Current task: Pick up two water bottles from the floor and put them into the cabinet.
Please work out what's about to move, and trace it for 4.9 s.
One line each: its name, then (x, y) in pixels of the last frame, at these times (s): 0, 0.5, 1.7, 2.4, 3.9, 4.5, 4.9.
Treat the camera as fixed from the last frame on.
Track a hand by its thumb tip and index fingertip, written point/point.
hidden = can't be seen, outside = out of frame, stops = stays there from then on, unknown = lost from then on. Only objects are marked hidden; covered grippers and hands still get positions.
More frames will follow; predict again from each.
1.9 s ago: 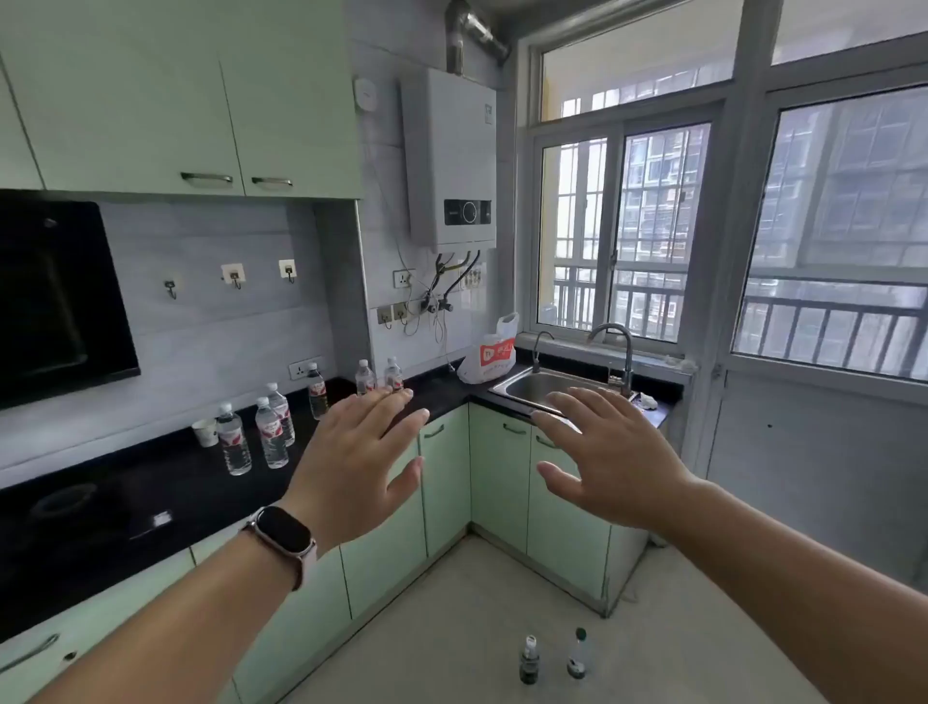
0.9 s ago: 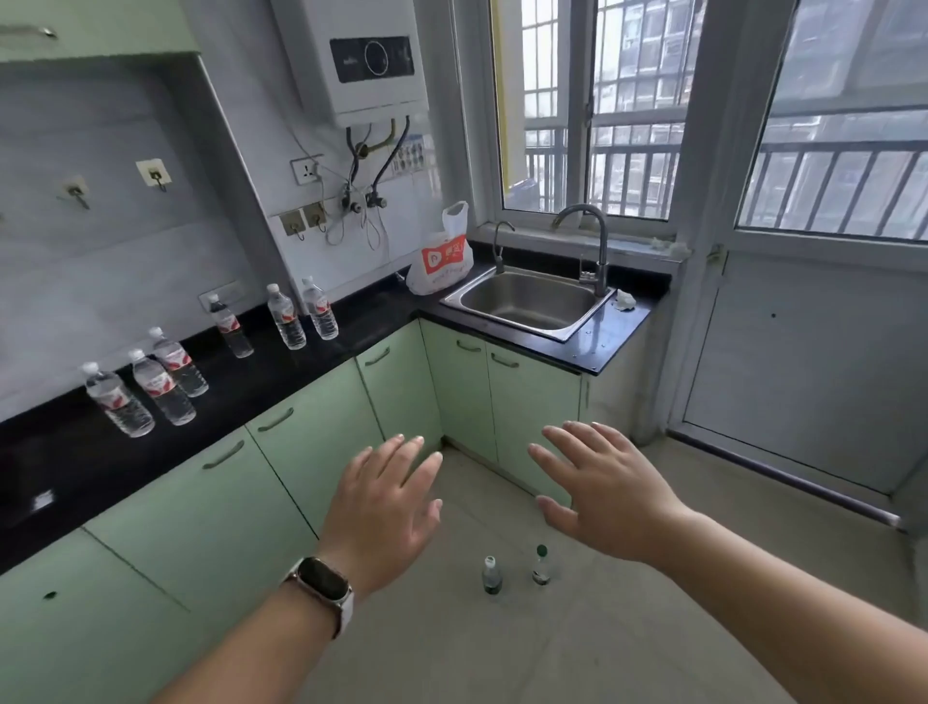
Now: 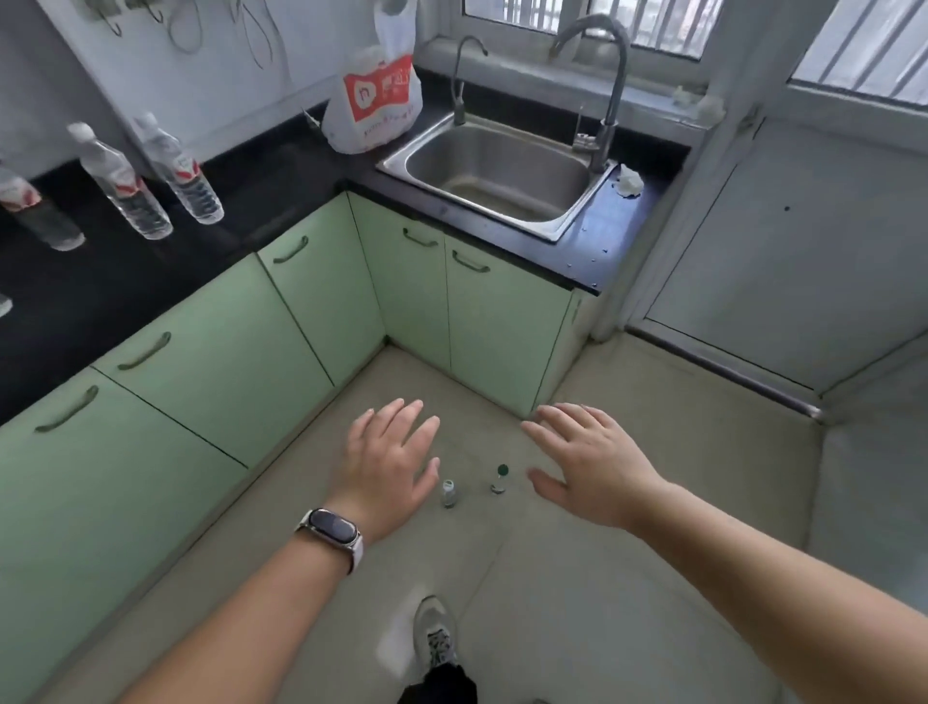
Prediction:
water bottle with white-green cap and dark green label: (448, 494) (448, 494) (448, 494) (449, 486) (301, 479) outside outside
water bottle with green cap: (500, 479) (500, 479) (500, 479) (493, 468) (381, 420) (46, 626) outside
left hand: (428, 463)/(424, 433) (426, 429)/(422, 412) (457, 500)/(438, 484) (461, 490)/(446, 476) (338, 468)/(281, 466) outside outside
right hand: (533, 473)/(534, 433) (500, 440)/(502, 420) (497, 489)/(506, 464) (486, 478)/(493, 457) (378, 447)/(370, 400) (40, 671)/(12, 623) outside

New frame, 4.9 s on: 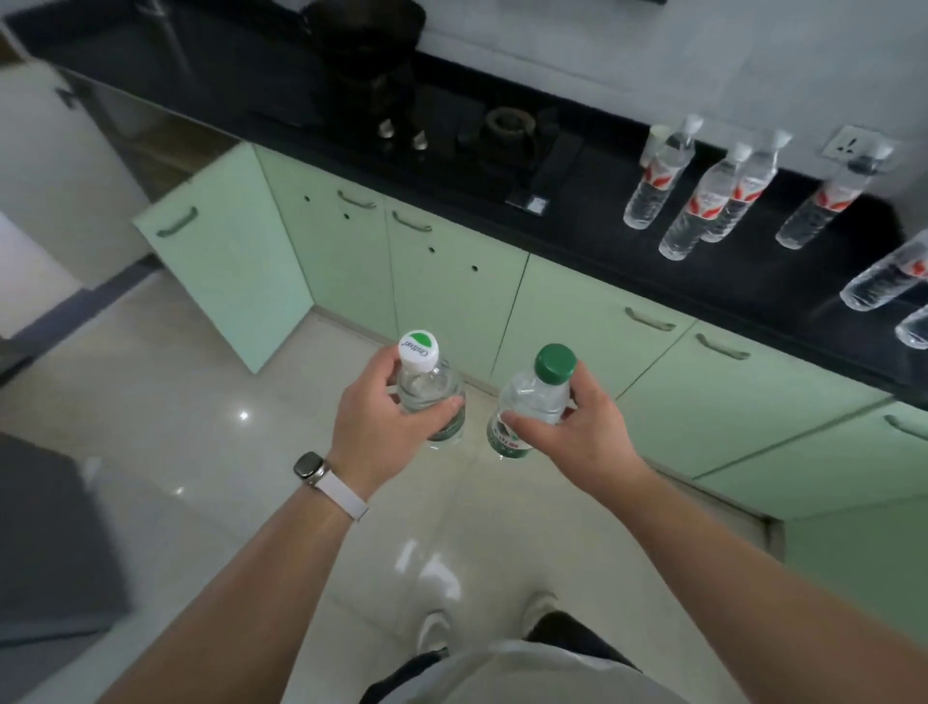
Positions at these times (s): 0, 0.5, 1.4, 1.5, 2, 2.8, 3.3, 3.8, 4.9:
water bottle with white-green cap and dark green label: (429, 389) (373, 293) (159, 247) (120, 246) outside outside outside outside (34, 55)
water bottle with green cap: (531, 402) (451, 267) (230, 190) (186, 178) (21, 135) outside outside outside (67, 63)
left hand: (463, 402)/(429, 364) (397, 296)/(363, 268) (182, 238)/(141, 232) (142, 238)/(100, 231) outside outside outside outside (33, 60)/(43, 55)
right hand: (502, 417)/(531, 375) (432, 284)/(445, 245) (217, 207)/(218, 175) (172, 198)/(171, 161) (4, 150)/(8, 120) outside outside outside (57, 63)/(87, 61)

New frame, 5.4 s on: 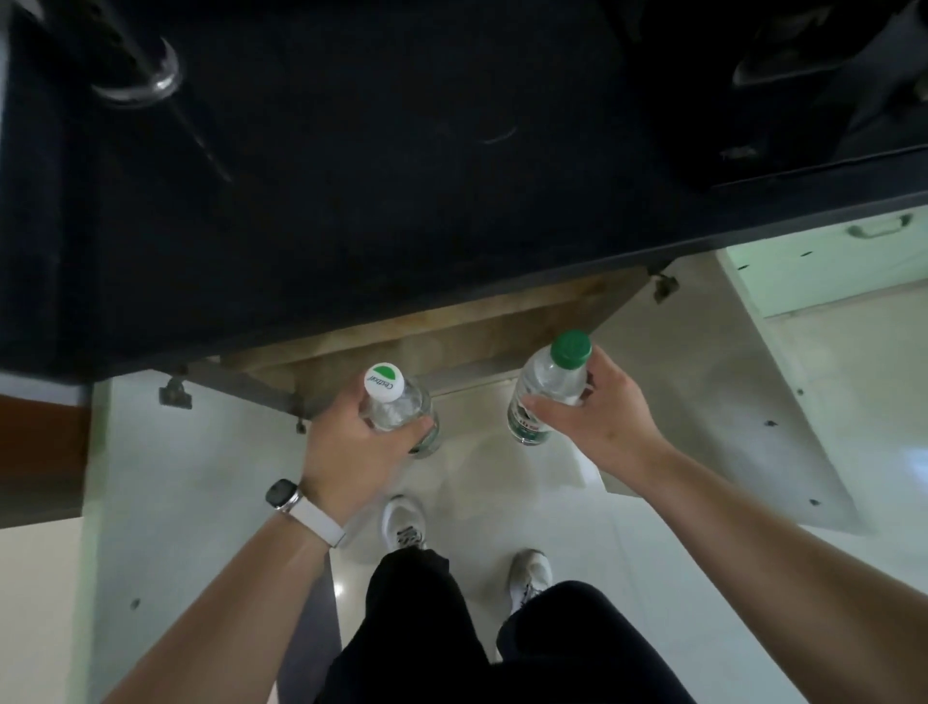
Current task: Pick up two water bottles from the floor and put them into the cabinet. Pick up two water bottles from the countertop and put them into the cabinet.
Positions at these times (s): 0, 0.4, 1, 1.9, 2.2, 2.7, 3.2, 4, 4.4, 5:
water bottle with white-green cap and dark green label: (400, 408) (435, 400) (416, 360) (400, 302) (399, 298) (390, 274) (382, 244) (401, 272) (401, 272) hidden
water bottle with green cap: (548, 389) (520, 387) (499, 344) (462, 292) (464, 286) (456, 261) (442, 227) (454, 261) (454, 261) hidden
left hand: (432, 422)/(400, 391) (446, 400)/(427, 380) (422, 345)/(406, 323) (413, 285)/(388, 261) (418, 301)/(386, 276) (407, 296)/(376, 275) (399, 269)/(370, 247) (441, 344)/(432, 315) (494, 364)/(491, 337) (711, 381)/(697, 319)
right hand: (524, 401)/(548, 354) (508, 387)/(521, 363) (487, 332)/(499, 311) (444, 287)/(461, 255) (444, 307)/(461, 278) (441, 302)/(457, 271) (429, 266)/(444, 236) (481, 322)/(485, 290) (539, 355)/(546, 330) (838, 391)/(822, 329)

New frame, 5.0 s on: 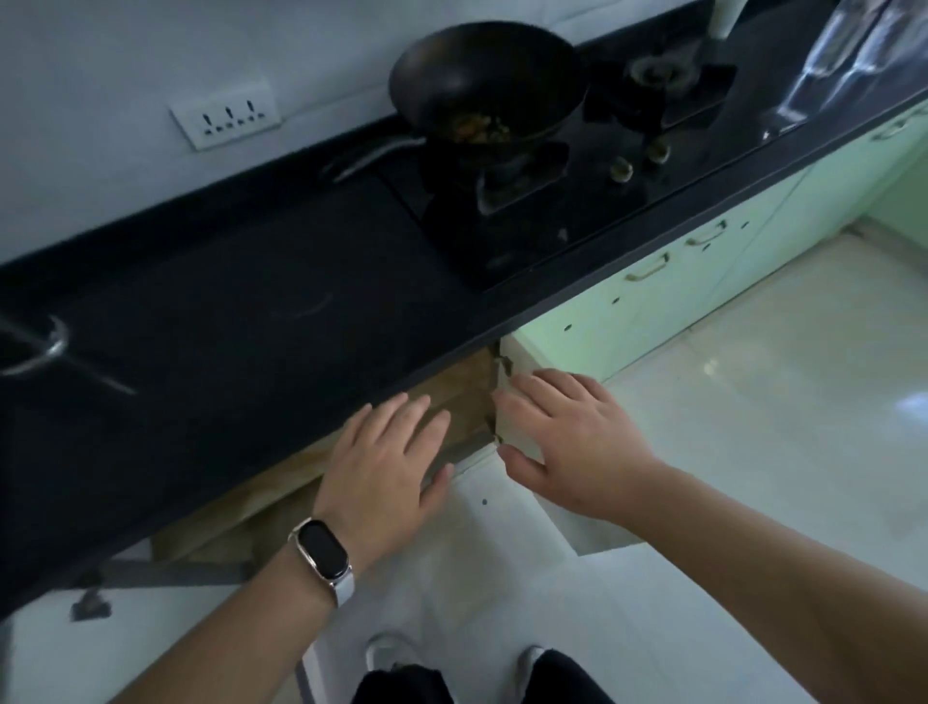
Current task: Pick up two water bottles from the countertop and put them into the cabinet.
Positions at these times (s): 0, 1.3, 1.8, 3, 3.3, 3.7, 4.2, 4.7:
left hand: (440, 464)/(432, 419) (875, 371)/(872, 309) outside outside outside outside outside outside
right hand: (505, 447)/(504, 402) outside outside outside outside outside outside outside

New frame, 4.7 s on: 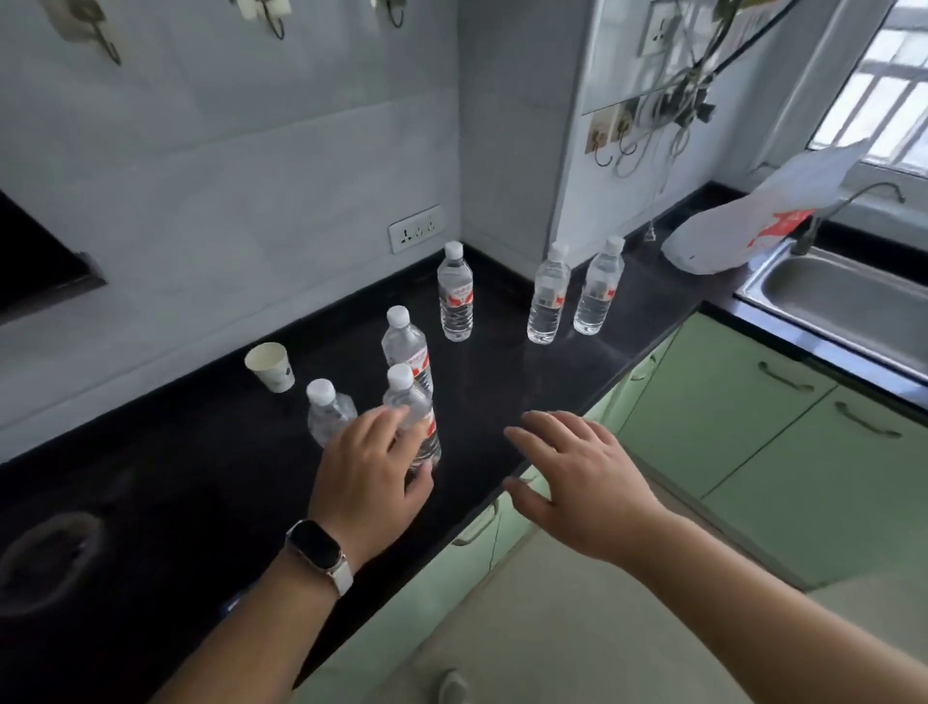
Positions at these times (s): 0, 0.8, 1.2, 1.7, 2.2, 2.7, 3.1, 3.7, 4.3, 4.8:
water bottle with white cap and red label: (331, 417) (338, 426) (337, 433) (340, 462) (291, 582) outside hidden hidden hidden hidden
water bottle with white cap and red label: (413, 415) (413, 415) (413, 417) (403, 421) (353, 491) outside outside hidden hidden hidden
left hand: (422, 459)/(416, 423) (359, 438)/(323, 406) (368, 426)/(326, 402) (375, 437)/(321, 439) (328, 556)/(261, 569) outside unknown
right hand: (510, 480)/(513, 439) (407, 425)/(424, 384) (411, 430)/(401, 385) (413, 432)/(395, 390) (366, 512)/(337, 466) outside unknown

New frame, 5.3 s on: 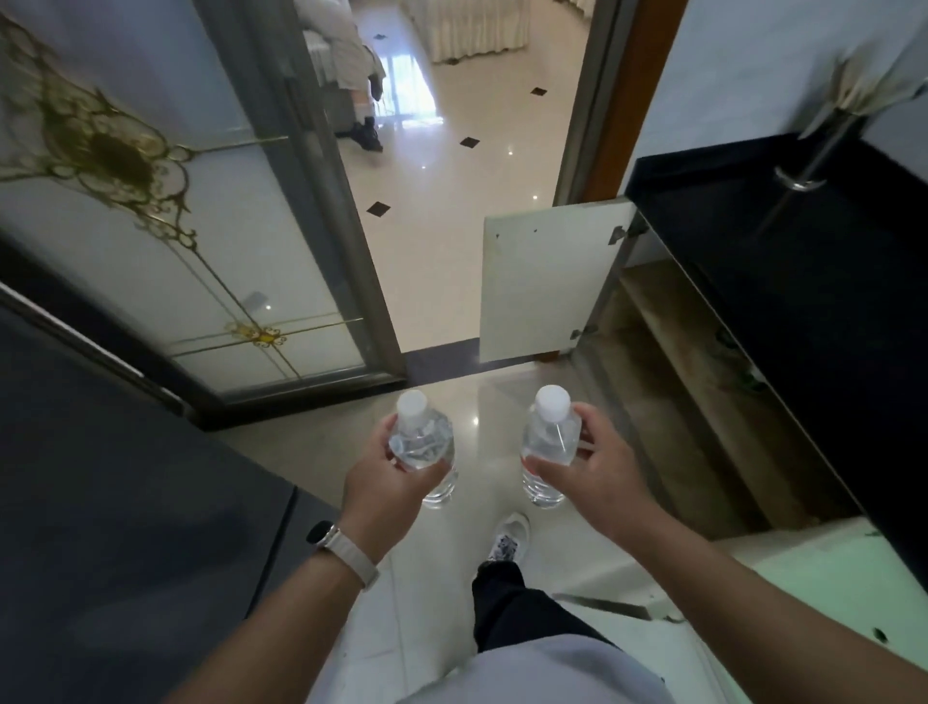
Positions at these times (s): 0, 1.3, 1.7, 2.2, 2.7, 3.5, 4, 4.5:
water bottle with white cap and red label: (423, 449) (587, 238) (582, 227) (602, 262) (627, 312) (669, 281) (674, 281) (681, 280)
water bottle with white cap and red label: (550, 446) (647, 277) (632, 251) (648, 295) (660, 336) (700, 312) (703, 311) (710, 311)
left hand: (453, 462)/(417, 417) (590, 253)/(593, 226) (584, 240)/(590, 213) (604, 280)/(613, 250) (629, 325)/(636, 304) (679, 289)/(680, 269) (676, 297)/(678, 271) (669, 307)/(671, 283)
right hand: (527, 461)/(551, 419) (627, 274)/(670, 268) (611, 249)/(655, 246) (625, 294)/(660, 292) (645, 335)/(676, 330) (692, 304)/(723, 302) (686, 308)/(720, 305) (681, 319)/(712, 316)

